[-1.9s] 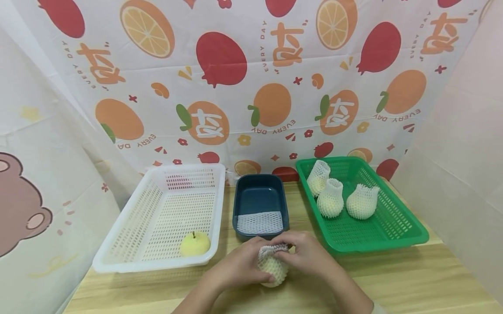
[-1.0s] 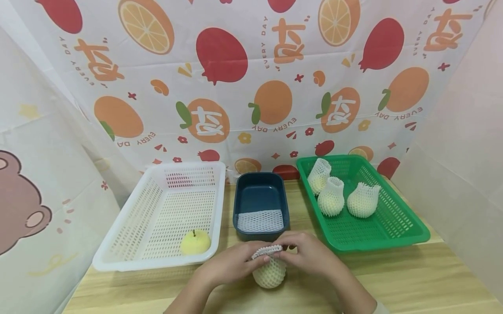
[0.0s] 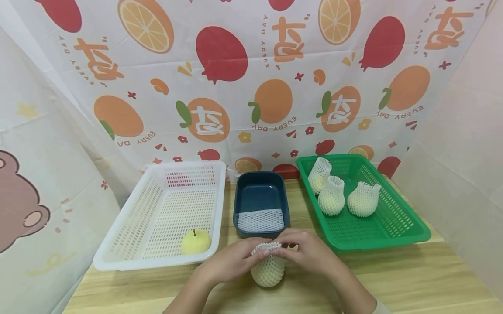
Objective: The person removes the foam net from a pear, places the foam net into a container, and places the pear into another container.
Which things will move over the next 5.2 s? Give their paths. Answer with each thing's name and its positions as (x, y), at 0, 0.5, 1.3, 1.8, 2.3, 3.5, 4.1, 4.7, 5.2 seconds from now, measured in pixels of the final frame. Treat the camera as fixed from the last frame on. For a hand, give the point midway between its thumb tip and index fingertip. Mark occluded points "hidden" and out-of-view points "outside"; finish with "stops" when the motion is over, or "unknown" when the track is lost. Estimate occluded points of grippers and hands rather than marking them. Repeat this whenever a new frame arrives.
white foam net: (267, 262) (266, 261) (268, 261) (268, 260) (268, 261) (268, 261) (269, 259) (270, 252) (269, 251)
left hand: (260, 248) (254, 263) (254, 263) (253, 261) (253, 259) (250, 267) (250, 263) (254, 257) (248, 265)
right hand: (257, 252) (257, 257) (259, 256) (260, 255) (258, 254) (258, 264) (257, 258) (257, 251) (256, 255)

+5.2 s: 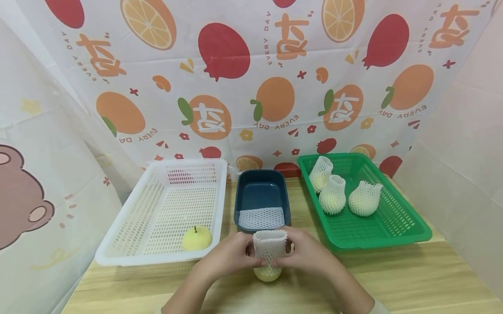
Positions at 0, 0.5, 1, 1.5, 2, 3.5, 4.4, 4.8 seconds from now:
white foam net: (270, 249) (269, 245) (270, 244) (270, 237) (272, 236) (267, 228) (265, 221) (268, 199)
left hand: (249, 263) (254, 258) (254, 255) (258, 246) (261, 248) (251, 228) (233, 212) (234, 203)
right hand: (257, 253) (254, 253) (255, 250) (252, 244) (258, 242) (259, 242) (268, 220) (270, 198)

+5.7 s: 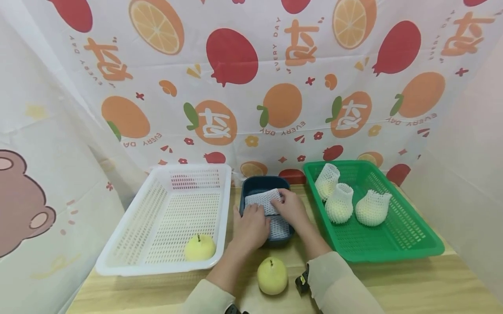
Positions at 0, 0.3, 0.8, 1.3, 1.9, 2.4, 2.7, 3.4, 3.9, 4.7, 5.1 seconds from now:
yellow pear: (272, 277) (272, 277) (272, 277) (272, 277) (272, 277) (274, 278) (274, 279) (275, 278) (271, 272) (267, 260) (247, 246)
left hand: (253, 215) (255, 219) (255, 222) (254, 220) (259, 225) (262, 259) (265, 269) (265, 276) (268, 273) (265, 253) (242, 240)
right hand: (261, 195) (261, 196) (257, 209) (257, 214) (260, 216) (262, 251) (261, 266) (260, 267) (255, 262) (249, 242) (229, 230)

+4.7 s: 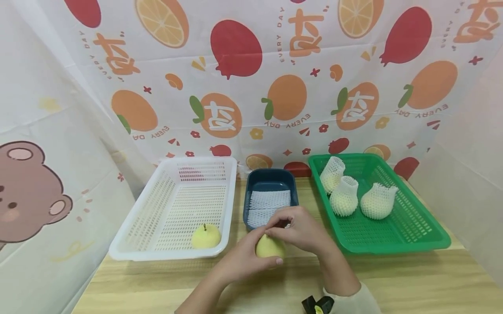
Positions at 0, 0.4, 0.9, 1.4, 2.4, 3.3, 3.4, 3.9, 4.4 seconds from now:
yellow pear: (270, 250) (250, 236) (216, 223) (189, 212) (178, 230) (176, 235) (176, 235) stops
left hand: (268, 243) (245, 230) (204, 215) (178, 205) (168, 229) (168, 233) (168, 233) (166, 227) (165, 229)
right hand: (251, 232) (233, 220) (200, 217) (169, 214) (160, 231) (164, 238) (164, 238) (166, 236) (171, 233)

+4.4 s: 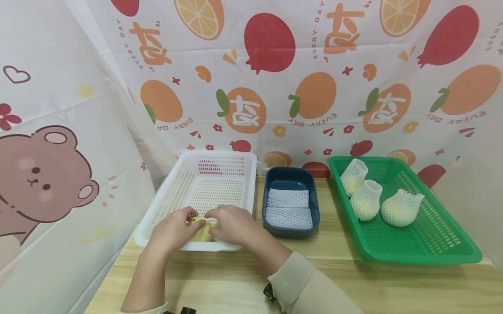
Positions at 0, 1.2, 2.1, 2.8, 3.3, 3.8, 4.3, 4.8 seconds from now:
pear wrapped in white foam net: (401, 208) (401, 208) (402, 207) (403, 211) (402, 212) (392, 213) (366, 221) (321, 240)
left hand: (187, 221) (277, 214) (367, 227) (384, 221) (387, 209) (379, 211) (354, 222) (312, 244)
right hand: (193, 224) (372, 179) (394, 193) (393, 197) (393, 196) (380, 197) (354, 206) (315, 230)

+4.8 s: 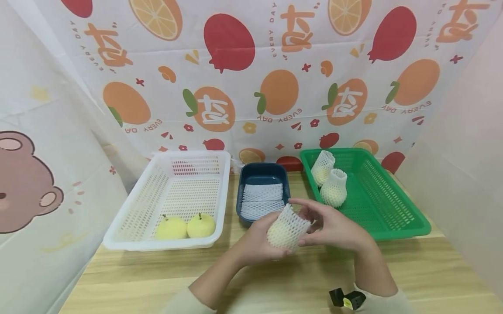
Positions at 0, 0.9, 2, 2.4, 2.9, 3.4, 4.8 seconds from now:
pear wrapped in white foam net: (287, 229) (270, 247) (264, 253) stops
left hand: (280, 234) (262, 252) (263, 254) (264, 250) (257, 247) (250, 247) (244, 257)
right hand: (281, 221) (263, 246) (258, 250) (254, 243) (257, 244) (253, 243) (250, 244)

